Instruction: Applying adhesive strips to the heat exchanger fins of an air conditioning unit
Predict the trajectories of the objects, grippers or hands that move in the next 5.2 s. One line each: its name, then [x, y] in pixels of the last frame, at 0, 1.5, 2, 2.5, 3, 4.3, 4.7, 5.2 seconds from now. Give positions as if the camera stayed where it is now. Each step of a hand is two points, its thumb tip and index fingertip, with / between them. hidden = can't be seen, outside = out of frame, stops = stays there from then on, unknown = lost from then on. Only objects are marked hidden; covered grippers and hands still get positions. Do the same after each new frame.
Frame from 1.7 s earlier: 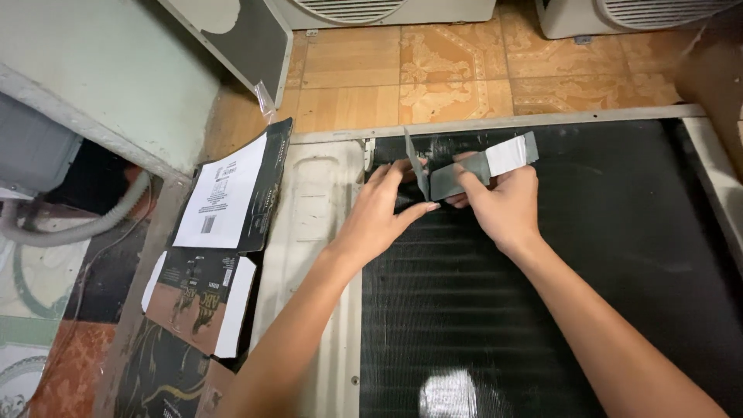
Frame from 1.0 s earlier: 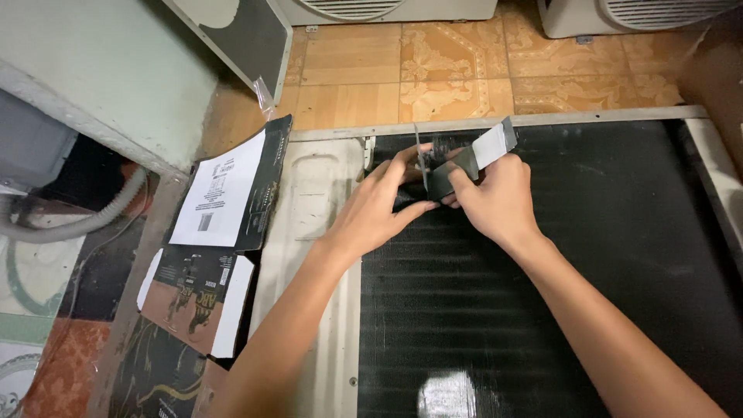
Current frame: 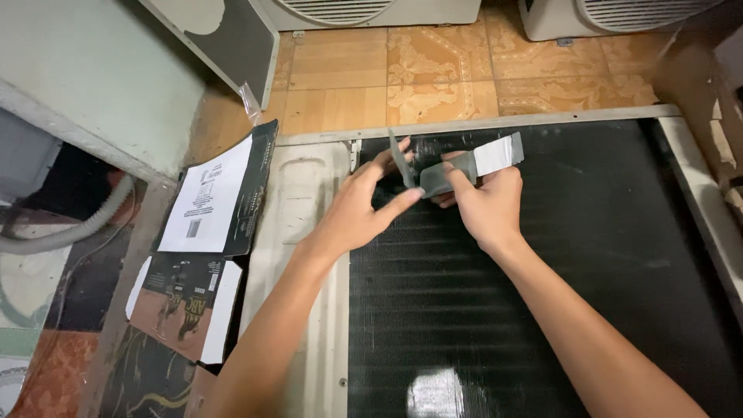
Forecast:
gray strip with white band: [471, 164] [464, 165] [502, 156] [491, 159] stops
left hand: [421, 194]/[409, 142] [420, 192]/[409, 152] [417, 188]/[407, 147] [418, 189]/[408, 146] [408, 182]/[401, 141] [408, 187]/[400, 152] stops
right hand: [449, 165]/[444, 165] [444, 168]/[435, 163] [481, 152]/[482, 146] [467, 159]/[468, 150] [470, 159]/[465, 154] [459, 163]/[461, 154] stops

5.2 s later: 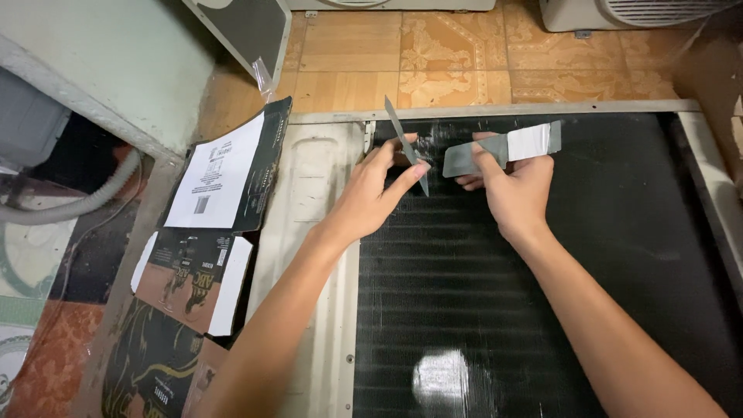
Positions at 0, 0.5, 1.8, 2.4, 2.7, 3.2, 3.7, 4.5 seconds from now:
gray strip with white band: [503, 147] [501, 148] [500, 148] [500, 148] [499, 149] [499, 149] [489, 150] [467, 143]
left hand: [422, 168]/[412, 137] [422, 171]/[413, 138] [427, 179]/[420, 143] [426, 181]/[419, 144] [429, 182]/[420, 144] [432, 182]/[423, 141] [427, 169]/[418, 133] [432, 173]/[428, 136]
right hand: [480, 148]/[476, 140] [478, 147]/[477, 145] [473, 146]/[474, 153] [470, 148]/[474, 149] [473, 148]/[474, 147] [475, 145]/[469, 156] [466, 154]/[464, 150] [447, 151]/[465, 173]

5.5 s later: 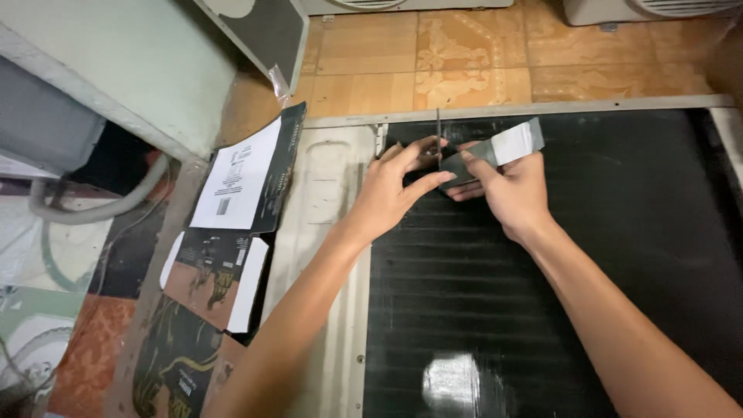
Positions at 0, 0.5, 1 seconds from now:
gray strip with white band: [490, 153] [515, 150] [505, 149]
left hand: [447, 178]/[442, 141] [443, 178]/[437, 139] [439, 195]/[434, 130]
right hand: [470, 156]/[462, 151] [496, 143]/[490, 140] [485, 145]/[482, 149]

